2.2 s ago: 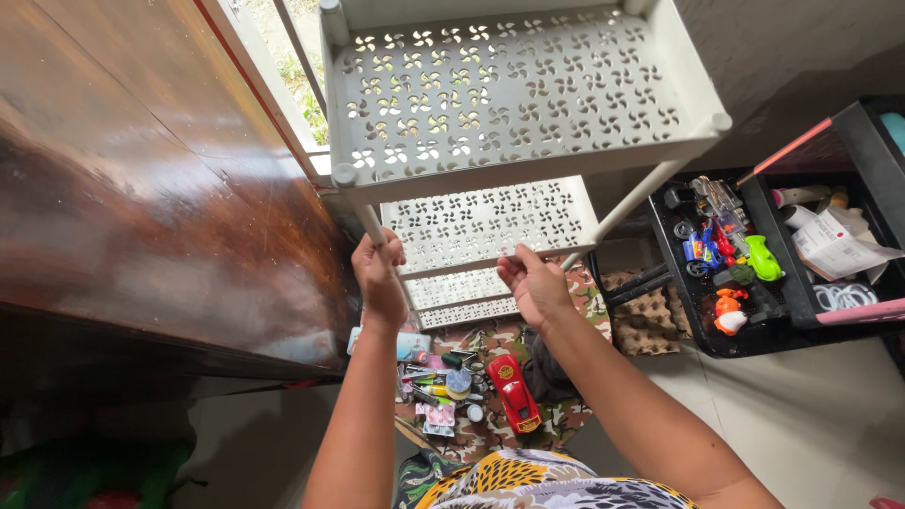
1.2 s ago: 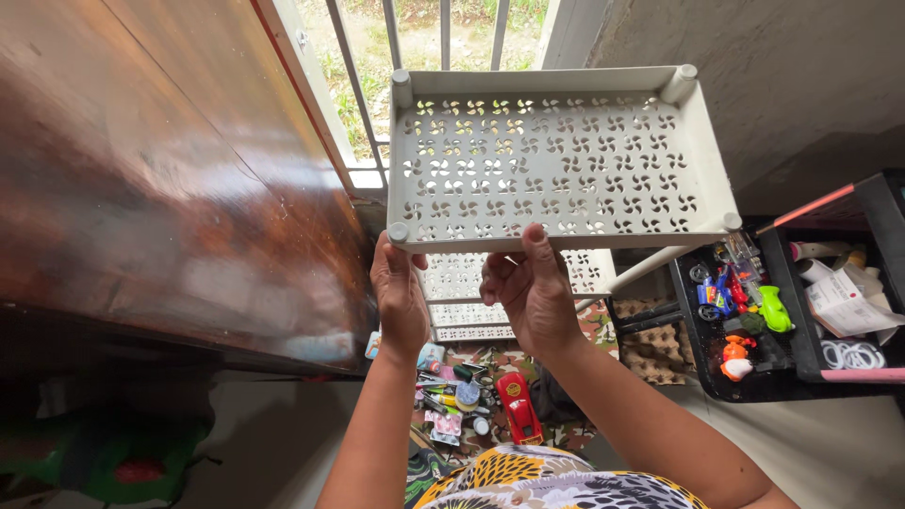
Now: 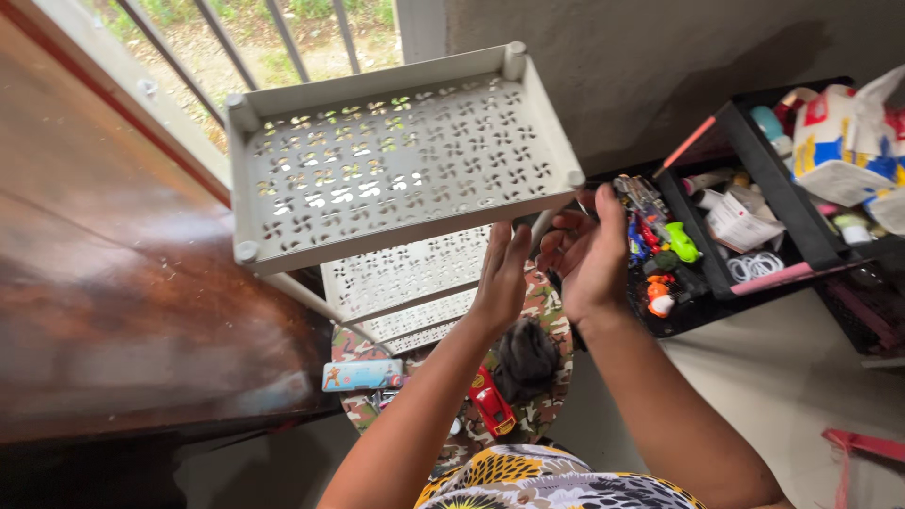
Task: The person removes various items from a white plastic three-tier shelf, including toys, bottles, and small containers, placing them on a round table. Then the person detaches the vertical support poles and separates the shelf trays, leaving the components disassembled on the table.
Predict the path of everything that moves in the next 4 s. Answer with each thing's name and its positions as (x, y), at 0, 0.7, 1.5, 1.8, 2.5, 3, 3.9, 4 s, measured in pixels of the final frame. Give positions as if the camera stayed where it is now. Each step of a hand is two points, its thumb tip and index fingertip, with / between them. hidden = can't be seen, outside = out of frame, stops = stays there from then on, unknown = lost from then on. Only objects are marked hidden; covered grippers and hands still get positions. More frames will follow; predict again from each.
white perforated tray with capped corners: (396, 163) (399, 161) (470, 232) (470, 236) (512, 315) (625, 311) (598, 331) (596, 328)
left hand: (522, 232)/(522, 203) (541, 204)/(567, 207) (565, 232)/(569, 237) (579, 303)/(556, 256) (507, 382)/(514, 372) (486, 366)/(483, 358) (397, 304)/(409, 306) (392, 304)/(403, 306)
right hand: (614, 195)/(576, 206) (579, 176)/(571, 207) (578, 182)/(577, 193) (584, 198)/(583, 203) (677, 365)/(662, 326) (707, 360)/(690, 340) (637, 383)/(622, 377) (635, 381)/(620, 376)

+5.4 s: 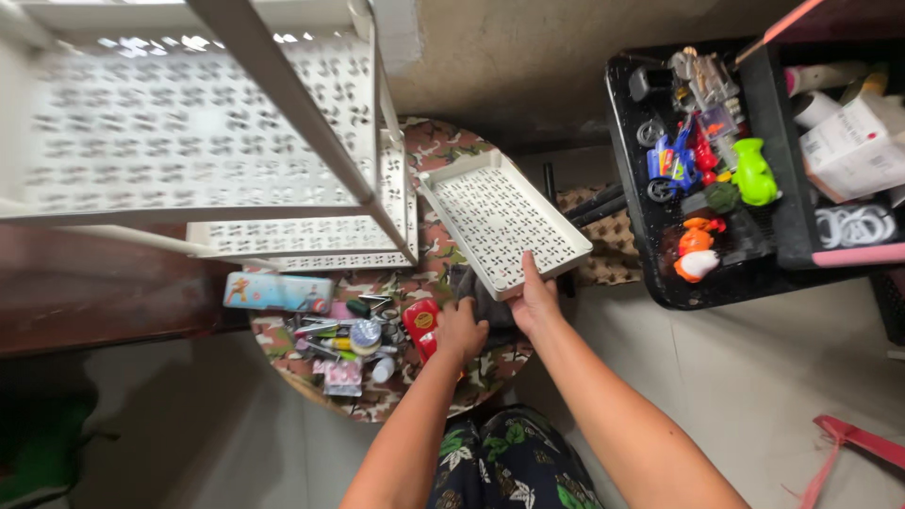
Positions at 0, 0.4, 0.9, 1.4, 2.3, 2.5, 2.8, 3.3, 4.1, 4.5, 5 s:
white perforated tray with capped corners: (502, 222) (496, 217) (469, 208) (459, 213) stops
white support pole: (290, 99) (290, 99) (290, 99) (290, 99) (426, 86) (432, 88) (450, 43) (448, 39) (311, 12) outside outside
dark crumpled cloth: (478, 297) (475, 314) (478, 339) (485, 325) stops
left hand: (485, 322)/(467, 299) (508, 324)/(502, 281) (490, 330)/(484, 320) (445, 301)/(446, 299) (346, 206)/(316, 136) (344, 198)/(343, 149) (346, 182)/(344, 158) (315, 218)/(282, 134) (286, 87)/(267, 124) (316, 24)/(299, 15) (357, 53)/(333, 68)
right hand: (528, 252)/(527, 245) (522, 253)/(518, 244) (490, 263)/(472, 271) (469, 276)/(467, 273) (297, 133)/(326, 120) (274, 113)/(326, 142) (241, 54)/(310, 125) (255, 67)/(292, 136) (345, 56)/(374, 38) outside outside

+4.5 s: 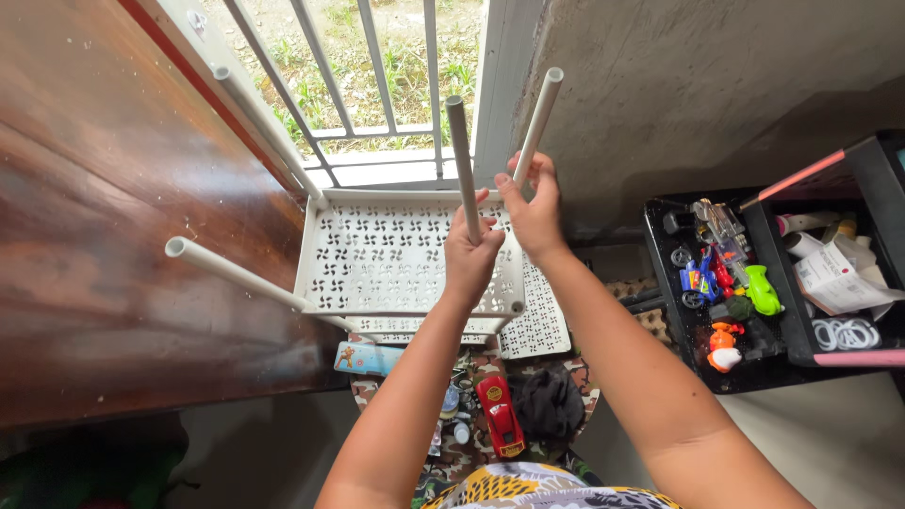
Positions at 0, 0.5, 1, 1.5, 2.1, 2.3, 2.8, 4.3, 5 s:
white support pole: (464, 177) (483, 182) (482, 185) (509, 166) (587, 268) (611, 315) (565, 350) (513, 350) hidden
white support pole: (534, 134) (534, 138) (558, 114) (534, 164) (620, 267) (627, 325) (581, 351) (537, 337) hidden
left hand: (499, 232)/(491, 227) (503, 234)/(486, 241) (503, 233)/(493, 236) (518, 224)/(520, 224) (598, 334)/(592, 311) (598, 383)/(588, 382) (551, 382)/(549, 377) (517, 408)/(527, 398) (359, 356)/(357, 350)
right hand: (501, 180)/(519, 162) (491, 158)/(516, 189) (510, 153)/(523, 174) (528, 207)/(521, 194) (588, 317)/(571, 309) (599, 344)/(590, 345) (573, 378)/(571, 371) (555, 399)/(550, 394) (428, 355)/(423, 349)

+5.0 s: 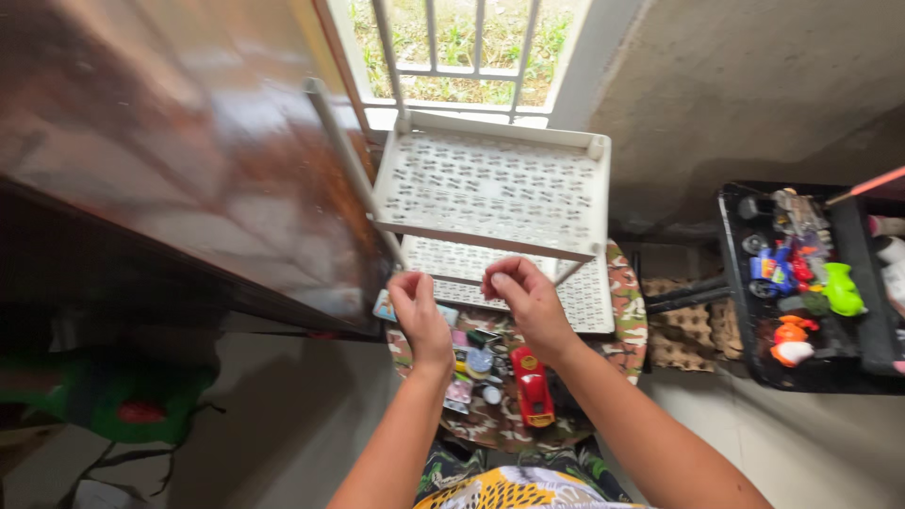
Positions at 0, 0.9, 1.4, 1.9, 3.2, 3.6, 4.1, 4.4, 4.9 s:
white support pole: (342, 148) (375, 163) (437, 88) (429, 58) outside (477, 44) (755, 154) (848, 286) (741, 353)
white support pole: (389, 59) (389, 59) (389, 59) (389, 59) outside (474, 56) (720, 152) (759, 265) (682, 334)
left hand: (425, 279)/(422, 275) (385, 219)/(377, 204) (382, 206)/(369, 190) (412, 157)/(387, 132) (410, 166)/(387, 132) (399, 159)/(387, 129) (580, 243)/(592, 257) (692, 366)/(685, 371) (661, 408)/(653, 407)
right hand: (497, 279)/(492, 275) (331, 191)/(364, 207) (382, 131)/(396, 165) (392, 97)/(400, 71) (366, 34)/(387, 60) (436, 90)/(440, 116) (644, 174)/(632, 196) (700, 291)/(684, 311) (650, 384)/(636, 388)

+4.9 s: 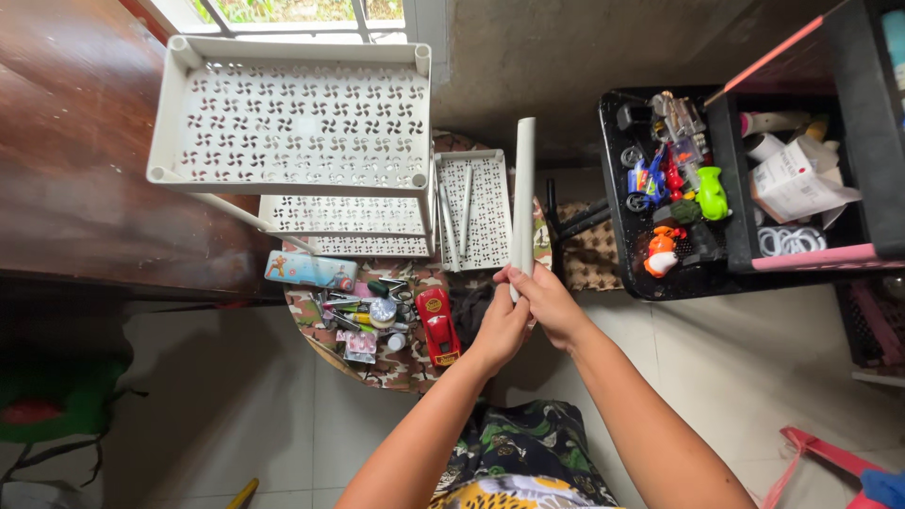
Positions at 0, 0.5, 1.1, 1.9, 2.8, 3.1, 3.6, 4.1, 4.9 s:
white tiered plastic shelf rack: (304, 141) (304, 141) (304, 141) (304, 141) (304, 141) (300, 81) (293, 72) (216, 35) (249, 57)
white support pole: (525, 205) (493, 202) (469, 158) stops
white support pole: (519, 208) (489, 209) (463, 159) stops
left hand: (528, 293)/(525, 294) (471, 263)/(473, 261) (460, 251)/(463, 247) (434, 223)/(425, 206) (422, 158)/(427, 150) (424, 157)/(424, 149) (414, 159)/(407, 145) (241, 174)/(211, 175) (196, 137)/(191, 134)
right hand: (514, 270)/(503, 277) (501, 258)/(502, 262) (491, 242)/(498, 233) (474, 199)/(469, 196) (417, 105)/(420, 131) (419, 97)/(425, 124) (426, 95)/(432, 118) (277, 112)/(305, 124) (164, 130)/(157, 123)

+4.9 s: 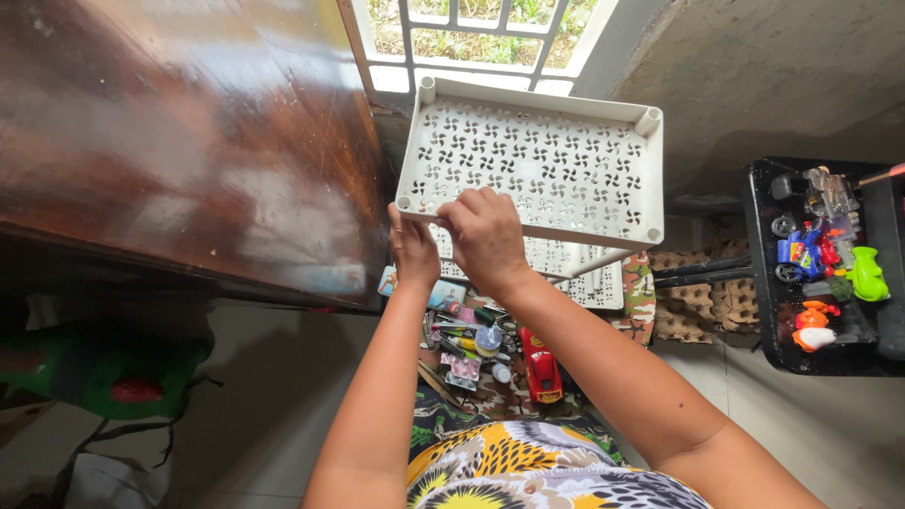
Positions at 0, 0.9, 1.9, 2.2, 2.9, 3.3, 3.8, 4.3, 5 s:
white tiered plastic shelf rack: (530, 177) (530, 181) (543, 165) (545, 158) (552, 142) (551, 135) (549, 140) (549, 148) (542, 161)
left hand: (418, 210)/(413, 206) (430, 212)/(430, 211) (548, 223)/(517, 214) (558, 202)/(519, 195) (510, 181)/(510, 157) (490, 147)/(489, 131) (601, 270)/(590, 254) (598, 266)/(611, 255) (608, 271)/(617, 262)
right hand: (443, 221)/(443, 217) (447, 223)/(449, 220) (670, 177)/(689, 168) (676, 164)/(664, 171) (661, 163)/(660, 159) (625, 196)/(614, 198) (616, 207)/(609, 217) (616, 214)/(604, 233) (614, 225)/(604, 240)

